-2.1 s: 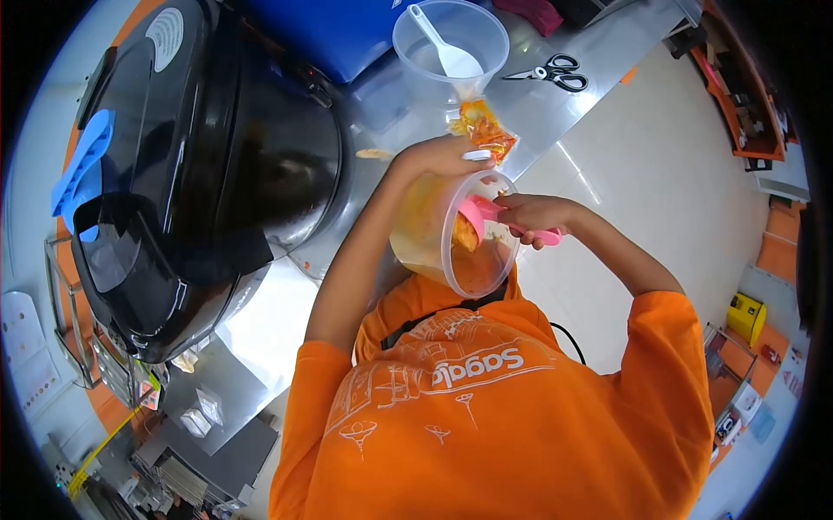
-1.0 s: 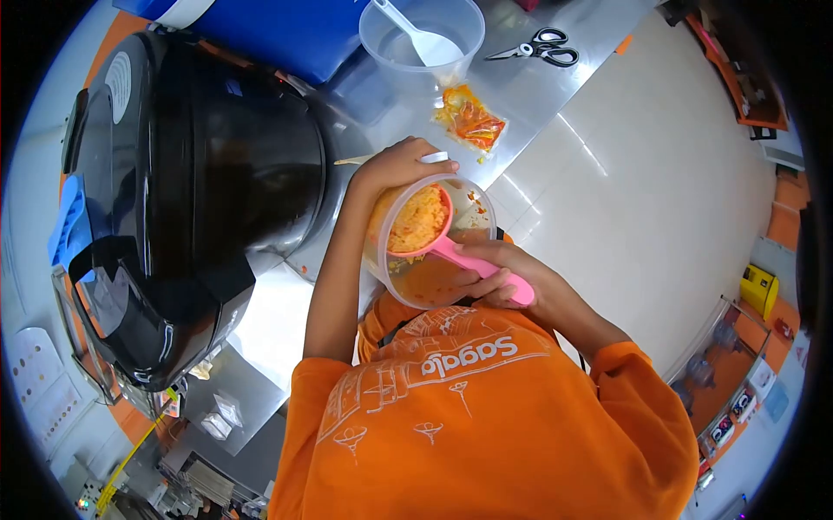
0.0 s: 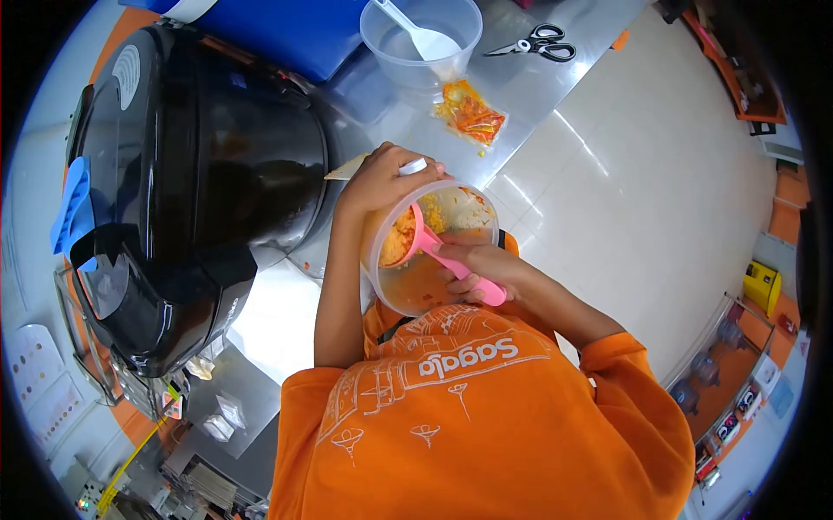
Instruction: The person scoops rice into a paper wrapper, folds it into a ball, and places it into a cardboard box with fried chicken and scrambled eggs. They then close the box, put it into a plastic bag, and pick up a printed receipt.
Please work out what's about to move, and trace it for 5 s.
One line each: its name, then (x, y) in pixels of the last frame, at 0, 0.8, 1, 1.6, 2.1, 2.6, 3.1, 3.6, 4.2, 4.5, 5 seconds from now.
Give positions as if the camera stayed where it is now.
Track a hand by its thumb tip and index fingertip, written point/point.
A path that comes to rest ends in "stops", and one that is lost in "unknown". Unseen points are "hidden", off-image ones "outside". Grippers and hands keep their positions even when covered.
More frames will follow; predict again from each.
clear plastic mixing tub: (431, 246) (438, 231) (438, 231) (444, 241) (442, 238) (427, 230) (423, 245) (423, 241) (438, 223) (449, 226) (422, 215)
pink plastic scoop: (440, 251) (439, 235) (442, 237) (454, 231) (433, 252) (434, 241) (445, 258) (433, 231) (463, 233) (440, 225) (446, 222)
white ridged rice paddle: (377, 168) (441, 147) (455, 147) (401, 147) (386, 148) (454, 149) (351, 184) (369, 183) (415, 138) (410, 148) (397, 130)
portion of orange rice: (400, 234) (400, 228) (407, 245) (439, 258) (390, 254) (394, 230) (419, 232) (417, 207) (428, 213) (406, 218) (406, 200)
left hand: (443, 176)/(436, 176) (474, 160)/(443, 154) (487, 169)/(466, 159) (483, 201)/(479, 203) (472, 206)/(458, 200) (458, 177)/(453, 181) (419, 173)/(412, 170) (399, 173)/(408, 176) (441, 137)/(433, 146) (464, 143)/(448, 152) (425, 134)/(418, 134)
right hand: (436, 249)/(425, 247) (431, 237)/(422, 237) (443, 243)/(433, 238) (470, 238)/(466, 225) (433, 263)/(428, 264) (446, 244)/(432, 245) (454, 256)/(443, 267) (431, 220)/(421, 227) (473, 241)/(467, 241) (442, 223)/(441, 225) (459, 224)/(448, 227)

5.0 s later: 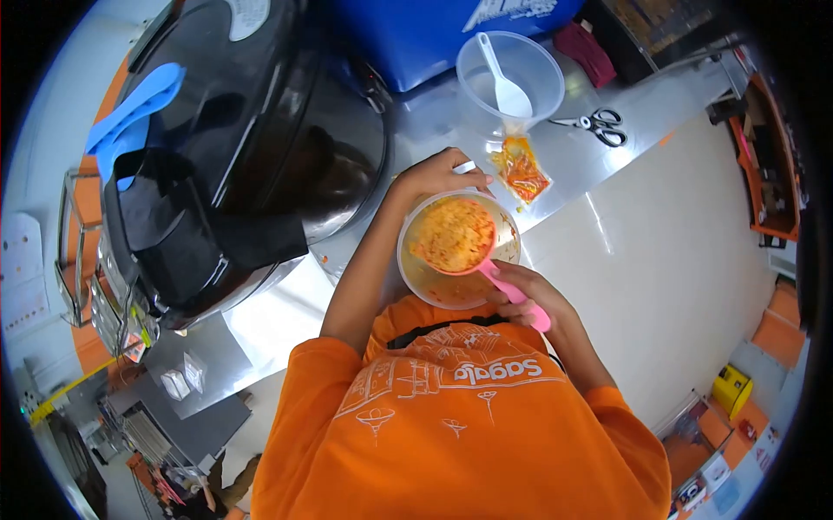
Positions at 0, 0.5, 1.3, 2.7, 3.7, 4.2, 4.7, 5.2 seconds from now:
clear plastic mixing tub: (458, 250) (437, 222) stops
pink plastic scoop: (484, 264) (554, 287) (529, 298) (394, 369) (297, 343) (267, 325) (267, 324) (257, 326)
white ridged rice paddle: (463, 168) (361, 180) (402, 251) stops
portion of orange rice: (456, 234) (538, 242) (513, 256) (378, 336) (290, 319) (270, 322) (268, 321) (260, 324)
white paper rice wrapper: (280, 309) (280, 309) (238, 321) (255, 321) (271, 308) (277, 307) (276, 308) (267, 314)
left hand: (492, 182)/(481, 178) (390, 144)/(406, 183) (281, 314)/(258, 312) (270, 285)/(263, 270) (261, 280)/(274, 270) (256, 270)/(288, 256) (260, 269)/(286, 259) (243, 275)/(254, 261)
right hand: (497, 270)/(484, 269) (565, 294)/(545, 287) (530, 321)/(506, 299) (388, 382)/(381, 377) (292, 353)/(293, 345) (290, 345)/(262, 332) (292, 344)/(260, 332) (286, 347)/(258, 334)

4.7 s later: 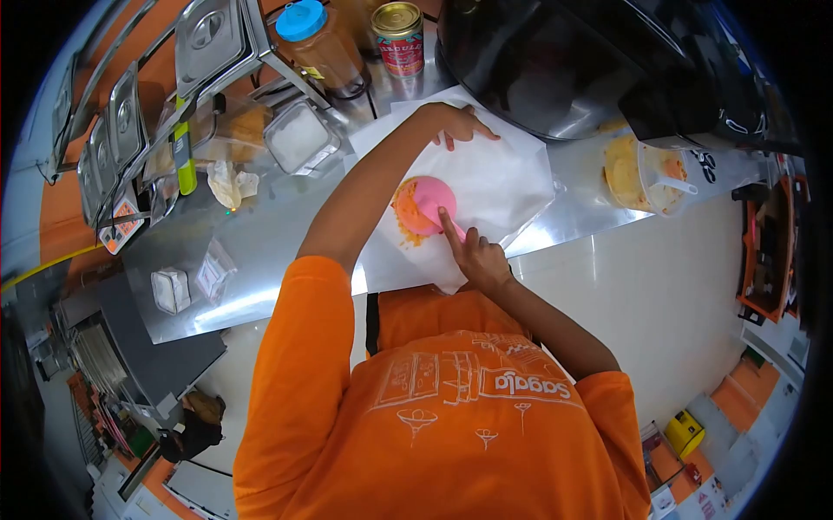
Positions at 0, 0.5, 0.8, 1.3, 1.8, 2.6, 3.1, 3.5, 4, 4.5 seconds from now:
pink plastic scoop: (433, 209) (437, 204) (679, 188) (653, 171) (658, 179) stops
portion of orange rice: (410, 212) (413, 209) (424, 207) (424, 207) (424, 207) (428, 223) (427, 221) (428, 218) hidden hidden
white paper rice wrapper: (458, 192) (459, 192) (453, 187) (457, 185) (437, 210) (430, 229) (428, 232) (428, 216) (427, 211) (430, 209)
left hand: (461, 137)/(496, 141) (440, 132)/(461, 123) (399, 152)/(410, 141) (394, 165)/(395, 148) (396, 176)/(396, 163) (373, 223)/(389, 217) (392, 220)/(374, 196) (384, 240)/(392, 224) (377, 233)/(370, 223) (374, 212)/(373, 216)
right hand: (467, 245)/(443, 213) (480, 242)/(465, 210) (678, 225)/(698, 206) (662, 196)/(665, 170) (522, 174)/(508, 142) (476, 213)/(463, 205) (479, 259)/(468, 229) (489, 225)/(483, 217) (487, 197)/(489, 196) (478, 195)/(479, 187)

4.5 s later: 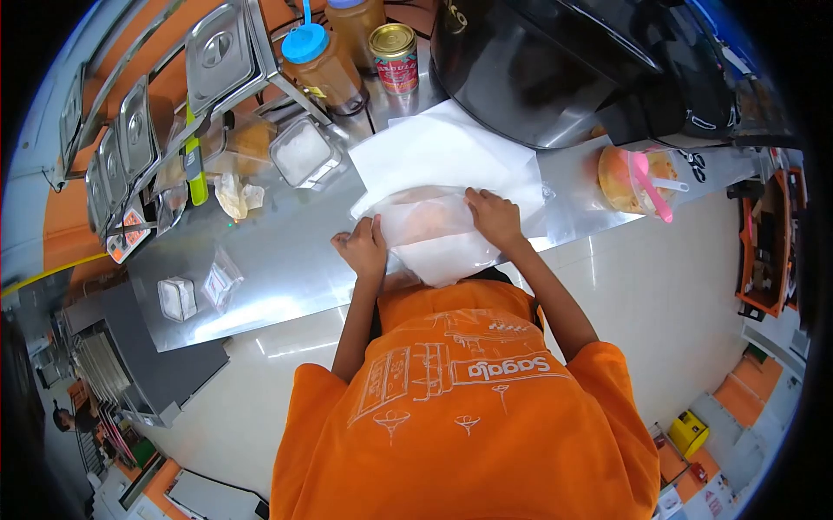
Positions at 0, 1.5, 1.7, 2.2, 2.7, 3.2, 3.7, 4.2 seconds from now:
white paper rice wrapper: (427, 218) (430, 232) (429, 230) (425, 220) (449, 270) (477, 308) (534, 280) (521, 248)
left hand: (375, 223)/(373, 226) (415, 271)/(400, 232) (407, 266)/(398, 240) (400, 229)/(401, 207) (416, 269)/(418, 255) (439, 302)/(443, 290) (500, 278)/(506, 271) (487, 253)/(497, 237)
right hand: (471, 205)/(472, 197) (474, 245)/(463, 220) (473, 235)/(462, 221) (460, 218)/(446, 205) (490, 269)/(483, 251) (499, 297)/(490, 262) (567, 241)/(521, 248) (562, 233)/(524, 224)

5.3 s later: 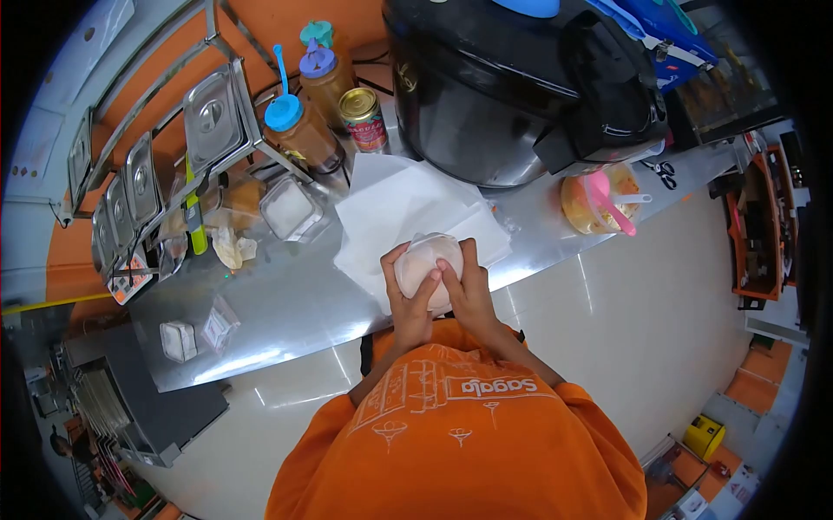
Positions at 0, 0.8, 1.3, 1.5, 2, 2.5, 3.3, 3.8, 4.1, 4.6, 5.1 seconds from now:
clear plastic mixing tub: (600, 199) (600, 199) (600, 199) (600, 199) (600, 199) (615, 161) hidden hidden hidden hidden hidden
pink plastic scoop: (605, 199) (605, 199) (605, 199) (605, 199) (605, 199) (621, 169) hidden hidden hidden hidden hidden
white ridged rice paddle: (629, 199) (629, 199) (629, 199) (629, 199) (629, 199) (642, 170) hidden hidden hidden hidden hidden
white paper rice wrapper: (428, 269) (346, 294) (337, 290) (336, 302) (489, 324) (570, 320) (753, 222) (769, 218) (773, 215) (773, 204) (768, 176)
blue plastic scoop: (547, 5) outside (386, 215) (400, 221) (410, 232) (410, 232) hidden hidden hidden hidden hidden
left hand: (435, 272)/(407, 245) (324, 294)/(324, 276) (317, 292)/(320, 273) (320, 303)/(329, 283) (474, 317)/(476, 293) (564, 315)/(564, 298) (757, 214)/(752, 209) (770, 209)/(769, 209) (774, 206)/(772, 207) (773, 197)/(772, 199) (769, 170)/(767, 172)
right hand: (438, 260)/(451, 254) outside (409, 237)/(412, 221) (415, 254)/(425, 233) (543, 327)/(552, 299) (597, 220)/(606, 200) (754, 242)/(749, 232) (769, 228)/(767, 222) (776, 222)/(773, 218) (774, 204)/(772, 205) (769, 177)/(766, 175)

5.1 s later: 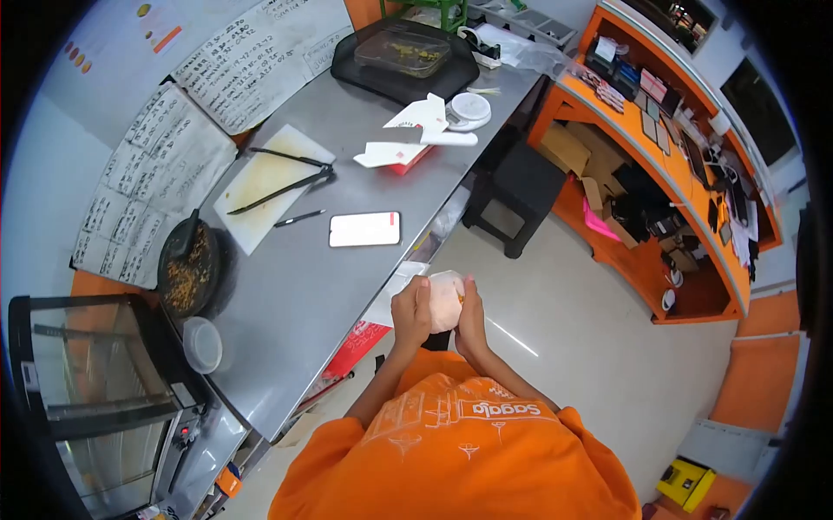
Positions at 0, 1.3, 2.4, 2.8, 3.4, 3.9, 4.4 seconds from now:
white paper rice wrapper: (442, 300) (489, 139) (424, 137) (403, 133) (404, 153) stops
white-handled knife: (423, 136) (298, 152) (283, 174) stops
left hand: (422, 283)/(430, 289) (331, 147)/(335, 148) (364, 123)/(360, 116) (374, 142)/(361, 138) (375, 150)/(367, 152) (375, 149)/(365, 150) (380, 154)/(377, 154)
right hand: (471, 280)/(450, 285) (493, 100)/(476, 113) (427, 97)/(416, 110) (399, 98)/(401, 104) (399, 125)/(393, 118) (405, 131)/(386, 131) (410, 140)/(383, 126)

